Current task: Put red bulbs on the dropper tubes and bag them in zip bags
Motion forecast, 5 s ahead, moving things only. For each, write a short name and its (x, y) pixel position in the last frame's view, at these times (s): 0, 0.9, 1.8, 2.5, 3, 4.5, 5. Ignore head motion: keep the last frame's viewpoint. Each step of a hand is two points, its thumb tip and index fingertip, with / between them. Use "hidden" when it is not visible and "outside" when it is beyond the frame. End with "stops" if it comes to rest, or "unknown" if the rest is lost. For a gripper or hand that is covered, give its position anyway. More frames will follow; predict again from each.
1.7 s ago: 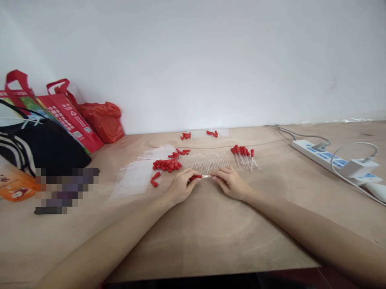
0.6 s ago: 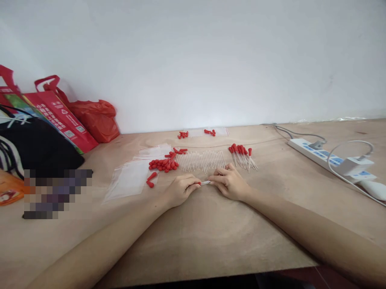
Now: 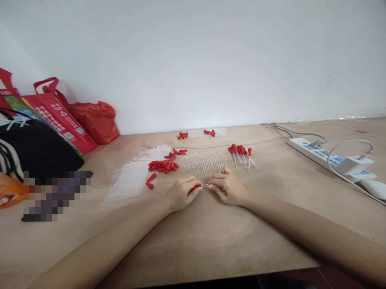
red rubber bulb: (196, 187) (209, 154) (228, 150) stops
clear dropper tube: (206, 185) (219, 160) hidden hidden hidden hidden hidden
red rubber bulb: hidden hidden hidden (164, 166) (192, 175) (199, 186) (199, 189)
clear dropper tube: hidden hidden hidden (221, 154) (221, 161) (209, 185) (209, 187)
left hand: (201, 187)/(201, 191) (191, 179)/(190, 170) (184, 174)/(182, 176) (169, 166)/(164, 168) (187, 177)/(186, 178) (202, 186)/(203, 189) (203, 188)/(204, 190)
right hand: (210, 186)/(211, 190) (224, 165)/(222, 167) (225, 157)/(226, 160) (225, 156)/(226, 159) (226, 167)/(223, 166) (216, 185)/(213, 187) (215, 186)/(214, 190)

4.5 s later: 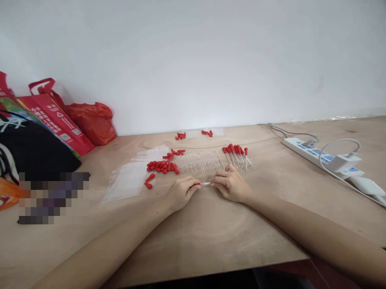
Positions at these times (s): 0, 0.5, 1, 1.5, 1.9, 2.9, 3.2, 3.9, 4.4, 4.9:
red rubber bulb: (197, 185) (197, 188) (199, 189) (196, 178) (192, 175) (197, 182) (197, 180) (225, 148) stops
clear dropper tube: (207, 184) (207, 186) (207, 184) (205, 178) (204, 176) (207, 180) (207, 180) (228, 157) hidden hidden
left hand: (199, 185)/(201, 188) (201, 187)/(202, 189) (201, 188)/(204, 191) (199, 180)/(201, 179) (197, 177)/(199, 174) (202, 183)/(204, 183) (203, 182)/(204, 182) (192, 182)/(194, 179) (187, 174)/(185, 171) (183, 170)/(174, 171)
right hand: (214, 184)/(211, 186) (213, 185)/(212, 189) (213, 181)/(209, 184) (210, 179)/(213, 186) (209, 178)/(213, 186) (209, 180)/(209, 184) (207, 179)/(207, 184) (229, 154)/(229, 153) (221, 157)/(225, 160) (222, 156)/(225, 159)

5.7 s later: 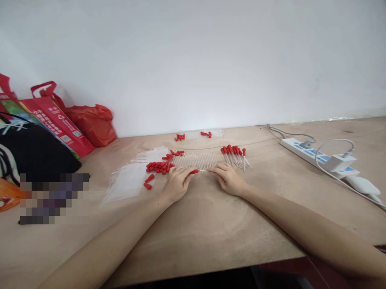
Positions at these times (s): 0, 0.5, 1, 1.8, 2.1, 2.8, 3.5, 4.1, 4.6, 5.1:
red rubber bulb: (194, 172) (194, 174) (196, 180) (195, 182) (196, 177) (220, 150) stops
clear dropper tube: (206, 170) (204, 174) (205, 178) (205, 181) (205, 178) (224, 159) hidden hidden hidden hidden
red rubber bulb: hidden hidden hidden hidden hidden hidden (170, 167) (195, 181) (194, 175) (195, 176)
clear dropper tube: hidden hidden hidden hidden hidden hidden (214, 159) (214, 167) (208, 172) (205, 176)
left hand: (193, 175)/(198, 171) (197, 176)/(199, 176) (199, 179)/(199, 182) (201, 182)/(199, 185) (197, 178)/(199, 175) (183, 170)/(180, 168) (174, 164)/(172, 166) (193, 185)/(197, 181) (196, 176)/(198, 177) (196, 177)/(200, 179)
right hand: (215, 174)/(206, 171) (211, 178)/(203, 175) (215, 176)/(207, 177) (206, 180)/(208, 185) (209, 180)/(208, 181) (221, 155)/(222, 157) (215, 159)/(218, 163) (220, 173)/(216, 169) (215, 176)/(211, 176) (212, 179)/(205, 177)

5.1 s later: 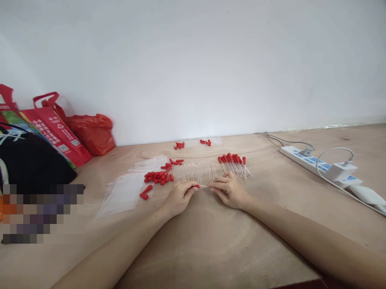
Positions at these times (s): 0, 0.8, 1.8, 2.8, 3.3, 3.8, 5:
red rubber bulb: (196, 186) (197, 192) (212, 160) (219, 159) stops
clear dropper tube: (206, 186) (207, 192) (220, 166) hidden hidden hidden hidden
red rubber bulb: hidden hidden hidden (168, 178) (173, 178) (188, 185) (194, 189)
clear dropper tube: hidden hidden hidden hidden (212, 170) (208, 180) (204, 189)
left hand: (197, 188)/(201, 189) (199, 192)/(201, 197) (183, 180)/(181, 170) (169, 179)/(167, 178) (171, 182)/(173, 179) (186, 189)/(187, 187) (195, 190)/(199, 193)
right hand: (213, 190)/(206, 188) (211, 191)/(210, 194) (221, 168)/(217, 166) (218, 165)/(221, 168) (215, 169)/(217, 172) (214, 182)/(210, 181) (207, 191)/(204, 191)

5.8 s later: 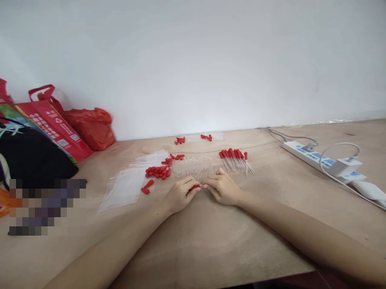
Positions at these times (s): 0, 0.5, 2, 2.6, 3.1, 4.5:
red rubber bulb: (195, 187) (214, 153) (218, 154) stops
clear dropper tube: (205, 186) (220, 161) hidden hidden hidden hidden
red rubber bulb: hidden hidden (175, 167) (196, 179) (194, 181) (197, 191)
clear dropper tube: hidden hidden (211, 162) (206, 178) (205, 180) (207, 190)
left hand: (200, 188)/(201, 190) (187, 180)/(187, 170) (174, 170)/(176, 169) (194, 181)/(199, 181) (196, 182)/(199, 183) (202, 191)/(201, 194)
right hand: (205, 186)/(204, 189) (221, 161)/(220, 158) (213, 163)/(214, 165) (210, 182)/(207, 182) (209, 183)/(207, 182) (208, 188)/(208, 192)

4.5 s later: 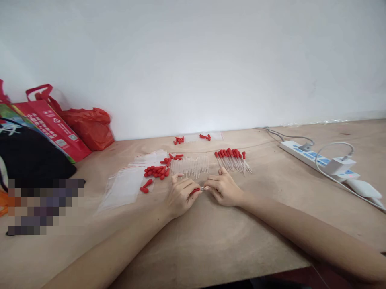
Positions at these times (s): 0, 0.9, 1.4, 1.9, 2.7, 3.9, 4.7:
red rubber bulb: (195, 190) (216, 153) stops
clear dropper tube: (205, 189) (220, 162) hidden hidden hidden hidden hidden
red rubber bulb: hidden hidden hidden (155, 169) (194, 184) (194, 185) (194, 188)
clear dropper tube: hidden hidden (207, 164) (205, 161) (205, 180) (203, 182) (204, 186)
left hand: (200, 190)/(199, 193) (181, 180)/(183, 175) (163, 168)/(159, 165) (156, 165)/(156, 168) (195, 185)/(196, 185) (196, 185)/(198, 187) (198, 188)/(198, 190)
right hand: (206, 187)/(206, 191) (221, 158)/(222, 158) (208, 161)/(213, 165) (207, 161)/(209, 165) (213, 182)/(209, 182) (212, 181)/(206, 183) (205, 186)/(205, 191)

